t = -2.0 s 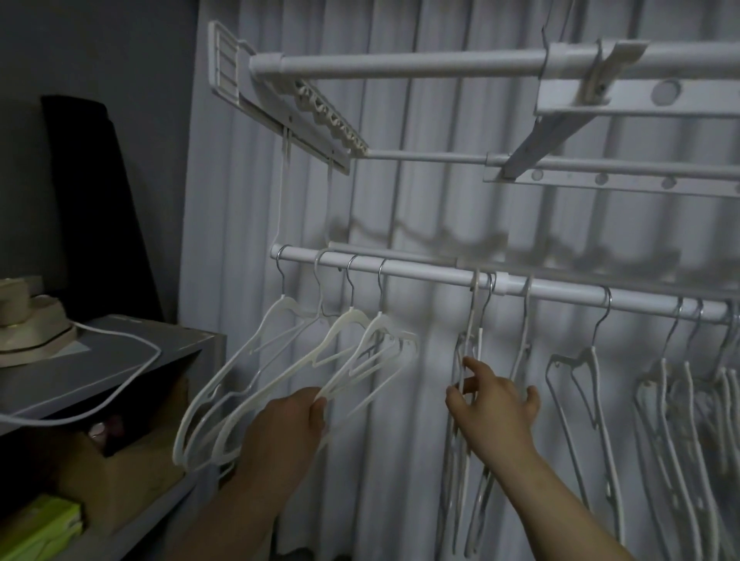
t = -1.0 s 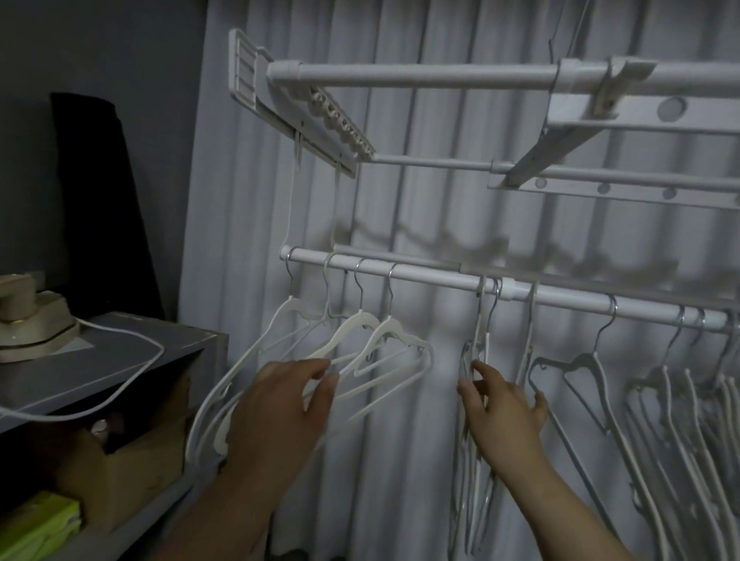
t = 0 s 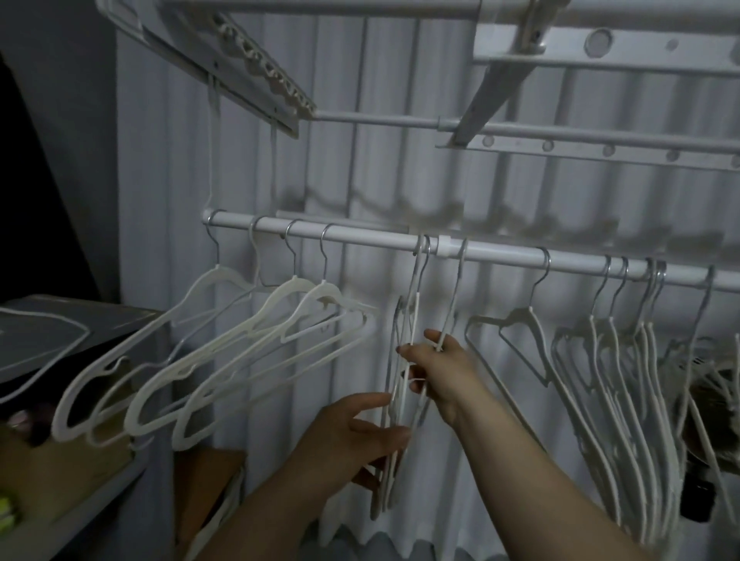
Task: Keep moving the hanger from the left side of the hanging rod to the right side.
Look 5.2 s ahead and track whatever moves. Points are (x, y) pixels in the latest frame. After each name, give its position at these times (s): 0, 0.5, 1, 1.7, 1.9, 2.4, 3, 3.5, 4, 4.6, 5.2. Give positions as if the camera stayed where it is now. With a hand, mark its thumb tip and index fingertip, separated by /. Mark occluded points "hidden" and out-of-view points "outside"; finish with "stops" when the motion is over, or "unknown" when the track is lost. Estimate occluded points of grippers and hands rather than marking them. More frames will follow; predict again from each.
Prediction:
gray wire hanger: (393, 399) (381, 383) (347, 363) (331, 368) stops
white plastic hanger: (402, 399) (409, 393) (413, 388) (397, 382) (412, 373) (403, 361) (383, 361) (379, 356) (372, 359) (370, 365) (370, 365)
gray wire hanger: (430, 387) (439, 392) (438, 382) (457, 404) (469, 408) (466, 406) (458, 401) (435, 396) (418, 386) stops
white plastic hanger: (541, 387) (541, 387) (541, 387) (541, 387) (541, 387) (541, 387) (541, 387) (541, 387) (541, 387) (541, 387) (569, 394)
white plastic hanger: (595, 405) (595, 405) (595, 405) (595, 405) (595, 405) (595, 405) (595, 405) (595, 405) (595, 405) (595, 405) (620, 427)
left hand: (409, 426)/(397, 396) (341, 402)/(348, 388) (279, 373)/(294, 357) (385, 372)/(377, 359) (420, 421)/(387, 362) (361, 390)/(376, 413) (337, 388)/(353, 378) (339, 383)/(339, 357) (320, 398)/(322, 373) (458, 414)/(458, 387) (525, 438)/(549, 423)
right hand: (398, 349)/(416, 331) (419, 350)/(417, 346) (423, 345)/(415, 345) (446, 335)/(435, 341) (455, 336)/(445, 340) (451, 339)/(441, 346) (454, 336)/(453, 334) (440, 341)/(440, 322) (424, 333)/(437, 318) (580, 345)/(575, 322) (607, 368)/(605, 341)

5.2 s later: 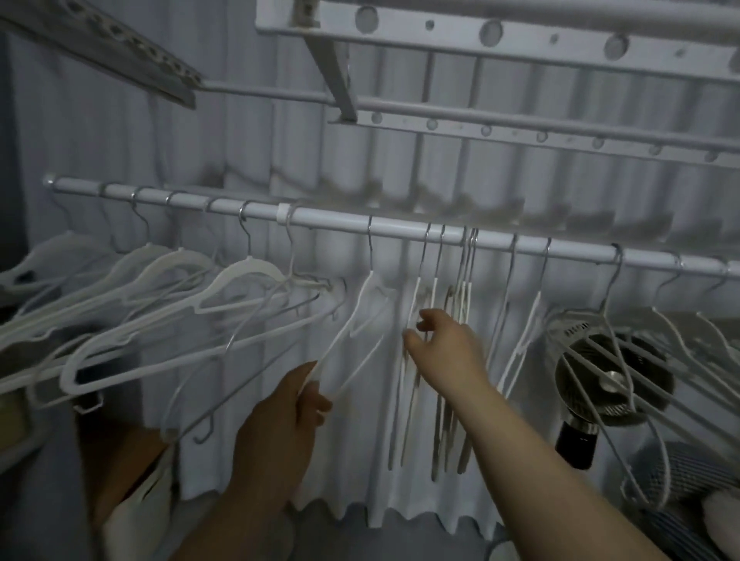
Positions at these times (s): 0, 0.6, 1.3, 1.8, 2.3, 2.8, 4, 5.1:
white plastic hanger: (353, 341) (321, 333) (292, 328) (312, 326) (303, 325) (306, 338) stops
white plastic hanger: (407, 370) (394, 364) (356, 365) (367, 358) (356, 360) (350, 347) stops
white plastic hanger: (423, 370) (423, 370) (423, 370) (423, 370) (423, 370) (386, 348) (424, 348) (398, 351)
gray wire hanger: (447, 376) (447, 376) (447, 376) (447, 376) (447, 376) (447, 376) (444, 369) (480, 379)
white plastic hanger: hidden hidden hidden hidden hidden hidden (453, 371) (484, 383)
white plastic hanger: hidden hidden hidden hidden hidden hidden (458, 371) (489, 383)
left hand: (308, 380)/(327, 365) (257, 366)/(276, 346) (222, 372)/(244, 343) (238, 368)/(256, 339) (235, 362)/(250, 338) (277, 349)/(282, 334) (396, 356)/(420, 361) (474, 349)/(471, 319)
right hand: (405, 321)/(418, 299) (398, 299)/(411, 292) (361, 292)/(371, 287) (370, 295)/(378, 292) (360, 290)/(374, 276) (412, 295)/(425, 272) (446, 322)/(445, 309) (477, 308)/(471, 325)

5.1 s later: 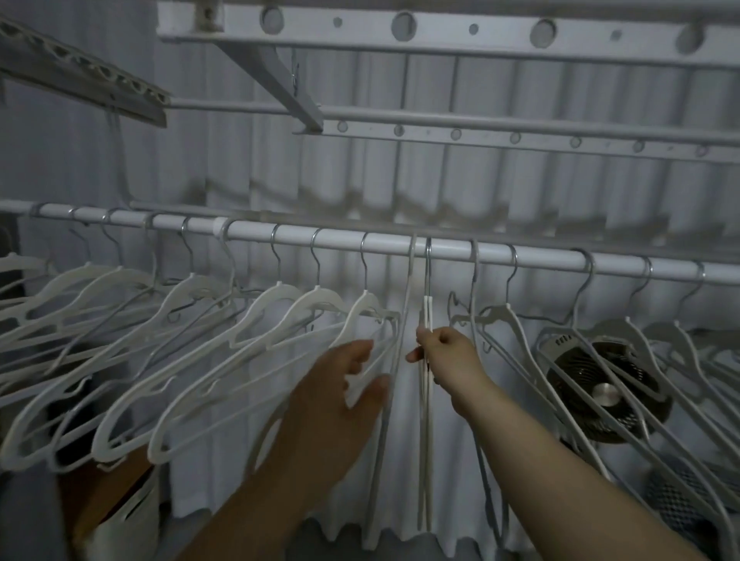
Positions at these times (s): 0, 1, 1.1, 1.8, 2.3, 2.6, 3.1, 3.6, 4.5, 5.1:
gray wire hanger: (391, 405) (393, 371) (385, 370) (365, 384) stops
white plastic hanger: (423, 405) (519, 414) (513, 413) (490, 411) (508, 406) (514, 404) (501, 388) (449, 366) (420, 365) (426, 370)
white plastic hanger: (429, 405) (537, 416) (530, 414) (503, 411) (523, 410) (530, 407) (561, 408) (536, 389) (524, 400) (536, 406)
left hand: (387, 371)/(383, 337) (363, 394)/(370, 374) (354, 391)/(363, 372) (359, 384)/(348, 349) (487, 404)/(489, 385) (568, 451)/(551, 407) (505, 420)/(523, 412) (420, 395)/(445, 421) (377, 393)/(396, 426) (390, 390)/(395, 383)
right hand: (418, 322)/(412, 341) (510, 338)/(512, 368) (504, 337)/(507, 368) (480, 334)/(479, 354) (507, 361)/(499, 375) (509, 360)/(514, 376) (537, 361)/(540, 375) (521, 359)/(526, 377) (512, 360)/(513, 376) (522, 356)/(523, 379)

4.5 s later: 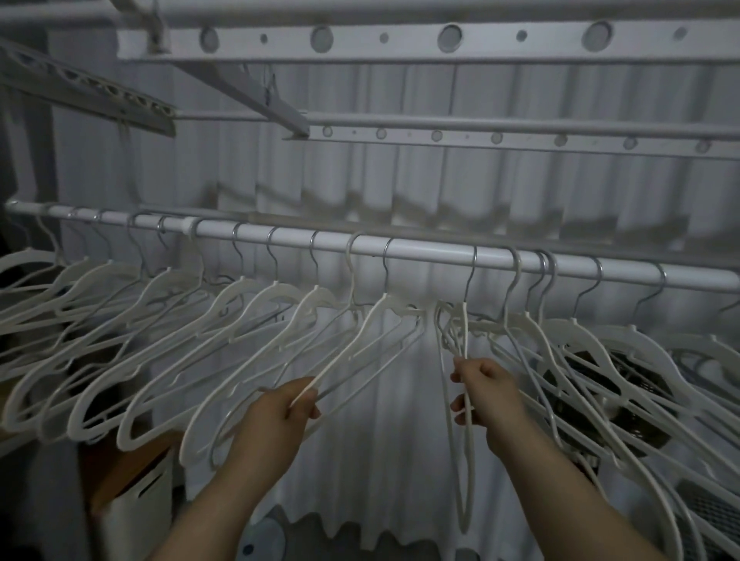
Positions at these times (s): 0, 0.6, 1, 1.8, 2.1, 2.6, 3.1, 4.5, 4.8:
white plastic hanger: (356, 359) (367, 364) (381, 383) stops
white plastic hanger: (460, 399) (469, 405) (466, 407) (503, 404) (474, 405) (465, 387) (442, 377) (404, 384) (404, 384)
gray wire hanger: (520, 399) (520, 399) (520, 399) (520, 399) (524, 425) (544, 430) (587, 436) (577, 435) (580, 442)
white plastic hanger: (555, 399) (555, 399) (555, 399) (555, 399) (555, 422) (569, 425) (612, 433) (611, 434) (625, 443)
gray wire hanger: (574, 415) (574, 415) (574, 415) (574, 415) (576, 433) (583, 439) (629, 447) (629, 450) (646, 458)
left hand: (306, 382)/(313, 413) (319, 380)/(329, 374) (323, 380)/(319, 350) (534, 422)/(488, 364) (487, 447)/(471, 394) (457, 413)/(445, 386) (427, 401)/(423, 378) (413, 390)/(399, 354) (559, 419)/(593, 422)
right hand: (454, 358)/(453, 374) (462, 355)/(461, 378) (469, 354)/(465, 364) (561, 350)/(556, 341) (514, 365)/(506, 374) (523, 374)/(542, 382) (565, 376)/(591, 384) (569, 364)/(573, 380) (595, 360)/(581, 384)

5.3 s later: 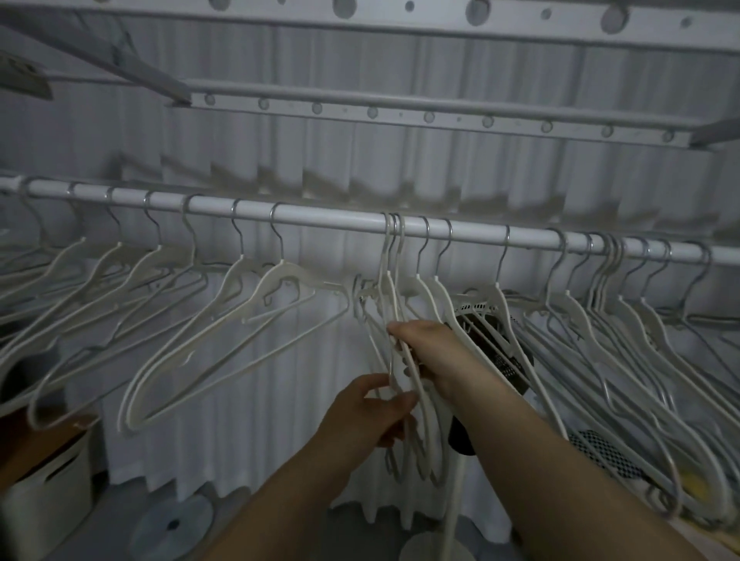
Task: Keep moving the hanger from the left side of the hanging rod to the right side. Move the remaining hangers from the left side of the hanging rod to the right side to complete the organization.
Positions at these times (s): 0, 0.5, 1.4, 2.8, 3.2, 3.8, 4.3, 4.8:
gray wire hanger: (384, 376) (344, 341) (277, 340) (264, 347) stops
white plastic hanger: (407, 364) (408, 363) (378, 363) (380, 359) (336, 333) (347, 336) (346, 338) (317, 332)
gray wire hanger: (421, 376) (415, 372) (364, 367) (420, 385) (429, 372) (456, 374) (475, 378) (455, 379)
left hand: (415, 390)/(403, 379) (319, 363)/(330, 347) (222, 354)/(242, 339) (411, 372)/(387, 337) (328, 360)/(332, 341) (328, 358)/(336, 349) (324, 352)/(342, 352) (287, 341)/(280, 323)
right hand: (383, 321)/(388, 337) (392, 320)/(395, 340) (364, 318)/(358, 336) (388, 314)/(391, 316) (404, 315)/(398, 304) (436, 318)/(429, 303) (455, 326)/(446, 311) (435, 318)/(434, 315)

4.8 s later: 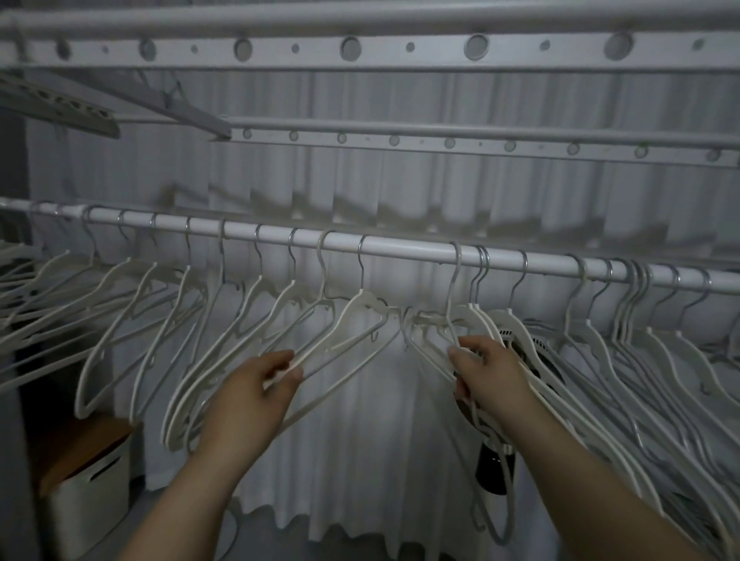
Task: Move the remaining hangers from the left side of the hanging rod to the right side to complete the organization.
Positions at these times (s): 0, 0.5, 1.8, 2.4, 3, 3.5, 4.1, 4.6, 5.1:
gray wire hanger: (465, 411) (440, 409) (393, 381) (358, 375) (395, 371) (413, 374) (524, 373) stops
white plastic hanger: (509, 382) (509, 382) (463, 403) (439, 398) (505, 402) (670, 431) (734, 451) (737, 440) (693, 433)
white plastic hanger: (523, 382) (491, 395) (470, 402) (448, 398) (511, 403) (676, 434) (737, 453) (727, 440) (692, 436)
bunch of white and gray hangers: (636, 411) (636, 411) (636, 411) (636, 411) (636, 411) outside outside outside outside
left hand: (295, 362)/(291, 344) (434, 403)/(420, 370) (351, 391)/(360, 373) (315, 382)/(320, 368) (473, 287)/(479, 251) (507, 279)/(507, 240) (548, 303)/(537, 281) outside outside
right hand: (447, 344)/(447, 342) (494, 334)/(481, 324) (452, 364)/(457, 349) (438, 343)/(439, 344) (499, 362)/(493, 366) (667, 384)/(659, 361) (736, 385)/(726, 382) outside (707, 404)/(695, 378)

